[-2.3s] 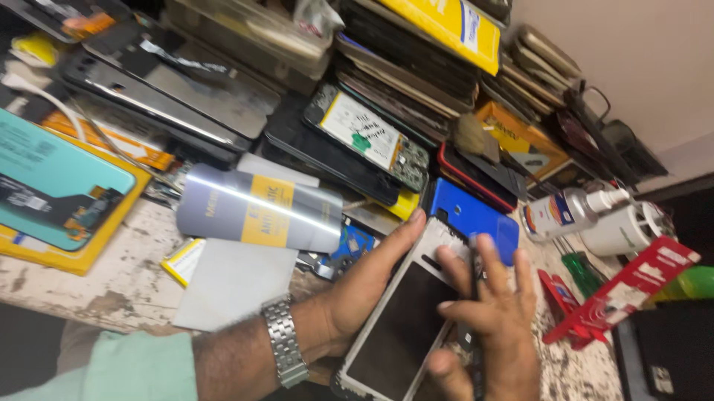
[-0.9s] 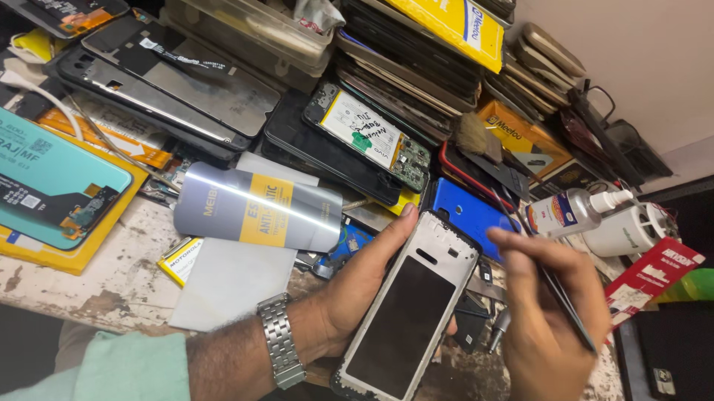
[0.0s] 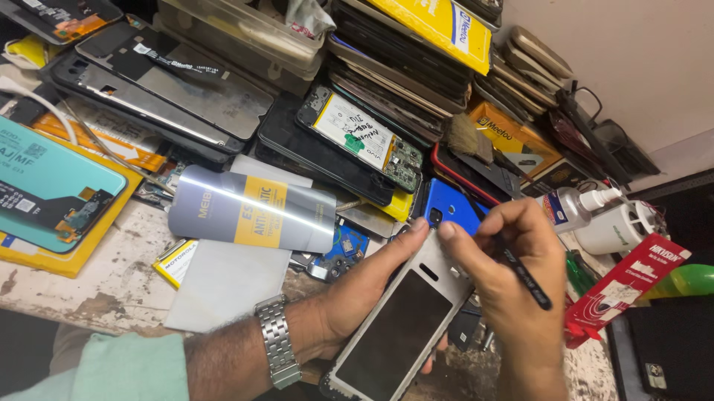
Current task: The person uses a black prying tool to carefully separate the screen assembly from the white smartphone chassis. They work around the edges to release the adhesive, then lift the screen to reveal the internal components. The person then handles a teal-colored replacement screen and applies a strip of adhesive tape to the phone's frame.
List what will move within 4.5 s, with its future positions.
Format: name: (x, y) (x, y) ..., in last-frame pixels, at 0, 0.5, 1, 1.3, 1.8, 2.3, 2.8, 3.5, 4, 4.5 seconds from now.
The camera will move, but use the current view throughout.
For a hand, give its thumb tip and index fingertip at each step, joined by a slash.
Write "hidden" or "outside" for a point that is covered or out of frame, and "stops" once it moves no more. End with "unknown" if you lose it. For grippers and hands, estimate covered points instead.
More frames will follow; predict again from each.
silver and black phone chassis: (402, 320) (484, 304) (419, 241) (402, 236) (395, 253) (402, 264) (399, 263) (412, 281) (407, 278) (405, 274)
black tweezers (prying tool): (508, 256) (616, 281) (489, 347) (495, 325) (487, 316) (485, 296) (486, 296) (508, 244) (494, 239) (498, 281)
left hand: (417, 221)/(454, 309) (424, 209)/(477, 272) (329, 186)/(430, 195) (315, 150)/(423, 185) (315, 162)/(421, 206) (343, 175)/(428, 210) (340, 173)/(425, 211) (377, 193)/(447, 216) (375, 184)/(436, 210) (377, 174)/(449, 214)
right hand: (453, 225)/(485, 226) (571, 266)/(597, 254) (456, 334)/(491, 314) (469, 322)/(498, 308) (450, 299)/(479, 289) (444, 278)/(474, 268) (442, 284)/(467, 267) (469, 209)/(501, 216) (459, 208)/(486, 217) (461, 247)/(499, 246)

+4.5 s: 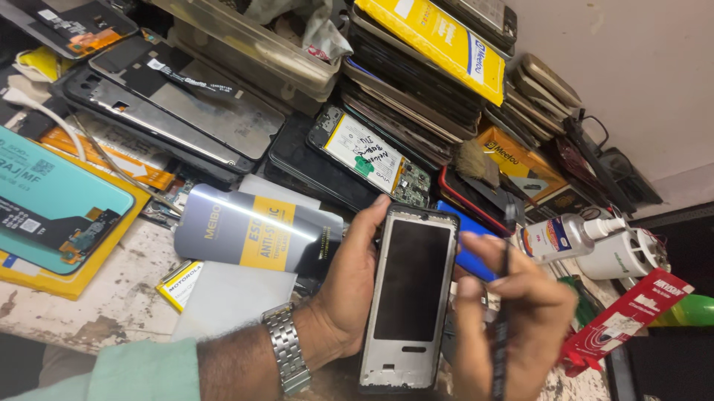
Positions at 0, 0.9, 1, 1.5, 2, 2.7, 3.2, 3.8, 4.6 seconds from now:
silver and black phone chassis: (408, 299) (407, 272) (401, 274) (403, 262) (402, 255) (390, 254) (391, 254) (391, 257) (407, 269)
black tweezers (prying tool): (503, 312) (400, 328) (394, 355) (460, 378) (419, 363) (465, 354) (400, 366) (394, 350) (425, 343)
left hand: (384, 195)/(456, 240) (377, 187)/(437, 233) (368, 183)/(434, 226) (350, 167)/(432, 201) (346, 182)/(428, 215) (336, 172)/(413, 199) (334, 171)/(412, 201) (331, 170)/(413, 198) (364, 177)/(433, 216)
right hand: (465, 273)/(505, 276) (380, 349)/(392, 356) (388, 340)/(382, 325) (420, 377)/outside (381, 348)/(415, 362) (435, 368)/(457, 381) (375, 368)/(392, 396) (365, 365)/(387, 381) (386, 326)/(397, 358)

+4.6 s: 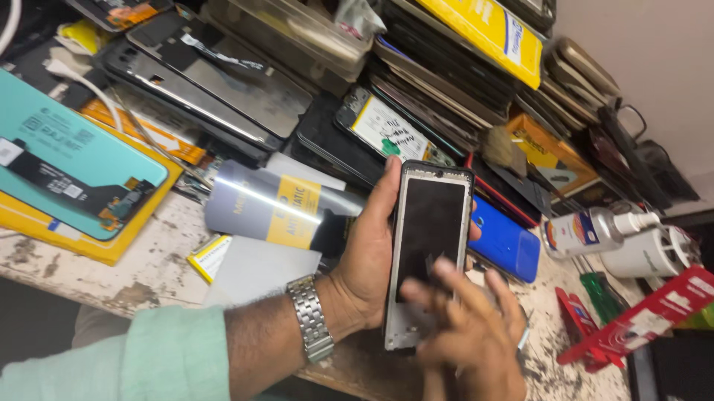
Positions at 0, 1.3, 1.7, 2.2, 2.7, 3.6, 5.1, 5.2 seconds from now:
silver and black phone chassis: (430, 255) (416, 249) (420, 259) (424, 265) (425, 290) (426, 275) (417, 252) (419, 254)
black tweezers (prying tool): (446, 329) (442, 348) (478, 273) hidden hidden hidden (436, 371) (478, 362)
left hand: (388, 161)/(457, 202) (366, 152)/(447, 188) (384, 166)/(455, 202) (393, 159)/(468, 212) (420, 193)/(474, 241) (407, 175)/(470, 229) (375, 154)/(449, 191) (376, 157)/(450, 195)
right hand: (406, 310)/(417, 341) (424, 347)/(437, 357) (441, 298)/(452, 286) (421, 324)/(449, 316) (424, 322)/(455, 289) (446, 376)/(478, 353) outside (432, 358)/(454, 372)

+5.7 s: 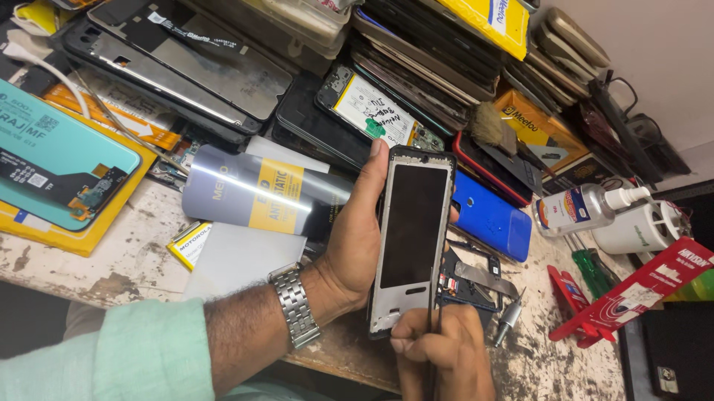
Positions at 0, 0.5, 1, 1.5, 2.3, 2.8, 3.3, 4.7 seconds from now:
silver and black phone chassis: (411, 242) (411, 241) (403, 235) (396, 233) (406, 251) (417, 268) (416, 271) (413, 282)
black tweezers (prying tool): (432, 340) (453, 340) (481, 341) (447, 339) (490, 293) (515, 252) (529, 250) (502, 235)
left hand: (374, 144)/(445, 188) (373, 143)/(445, 188) (352, 144)/(429, 175) (342, 142)/(418, 175) (357, 160)/(434, 197) (386, 172)/(457, 204) (387, 171)/(460, 213) (424, 188)/(467, 215)
right hand: (397, 332)/(424, 343) (416, 329)/(436, 354) (464, 359)/(467, 336) (438, 347)/(448, 346) (444, 255)/(466, 266) (476, 208)/(498, 211) (498, 212)/(513, 198) (442, 192)/(465, 182)

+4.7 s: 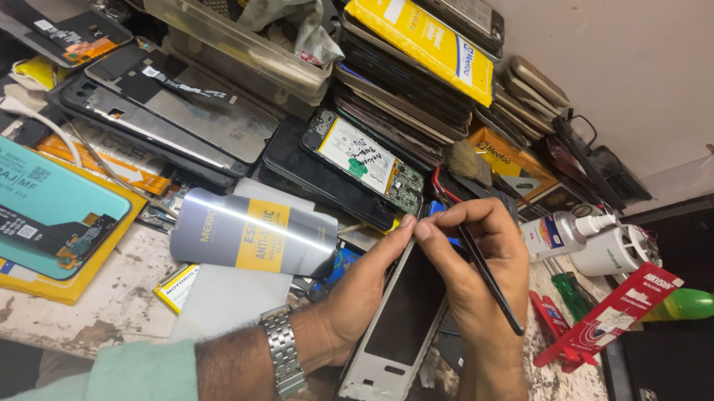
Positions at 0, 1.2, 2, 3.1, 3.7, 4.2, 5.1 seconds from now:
black tweezers (prying tool): (482, 265) (479, 306) (470, 300) (467, 300) (466, 300) (468, 301) (525, 334)
left hand: (407, 221)/(449, 245) (400, 217)/(447, 261) (398, 216)/(446, 259) (392, 220)/(437, 255) (397, 215)/(442, 257) (396, 217)/(441, 258) (408, 221)/(451, 267)
right hand: (424, 225)/(445, 215) (443, 263)/(470, 263) (436, 261)/(459, 261) (434, 261)/(457, 261) (434, 261)/(457, 261) (434, 263)/(457, 263) (497, 272)/(499, 257)

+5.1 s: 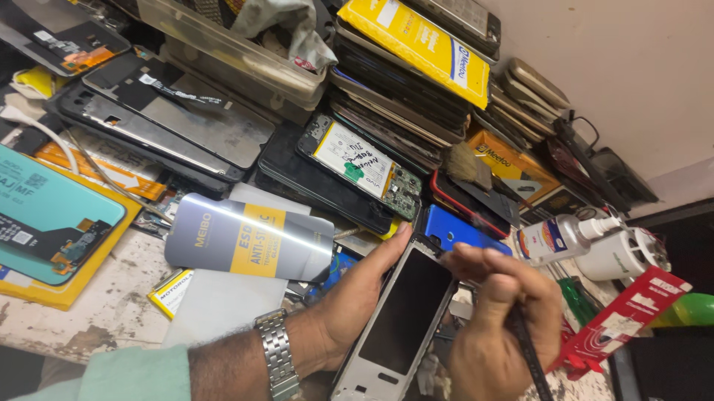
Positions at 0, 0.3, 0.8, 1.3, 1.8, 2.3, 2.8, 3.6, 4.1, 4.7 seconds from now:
silver and black phone chassis: (395, 324) (402, 332) (400, 335) (399, 333) (396, 333) (397, 337) (401, 325) (387, 323) (396, 306) (397, 308)
black tweezers (prying tool): (524, 340) (508, 280) (503, 258) (497, 259) (483, 286) (490, 259) (658, 345) (430, 300) (392, 354) (434, 332)
left hand: (406, 225)/(451, 272) (419, 243)/(460, 287) (417, 241)/(455, 307) (418, 239)/(456, 302) (412, 238)/(461, 290) (415, 241)/(462, 299) (405, 227)/(458, 291) (401, 216)/(445, 270) (384, 209)/(447, 260) (380, 210)/(447, 261)
right hand: (496, 276)/(498, 262) (451, 255)/(454, 242) (435, 253)/(454, 236) (431, 261)/(456, 240) (431, 258)/(445, 252) (444, 254)/(470, 245) (609, 319)/(637, 334) (400, 336)/(406, 325) (336, 376)/(360, 377) (460, 375)/(465, 324)

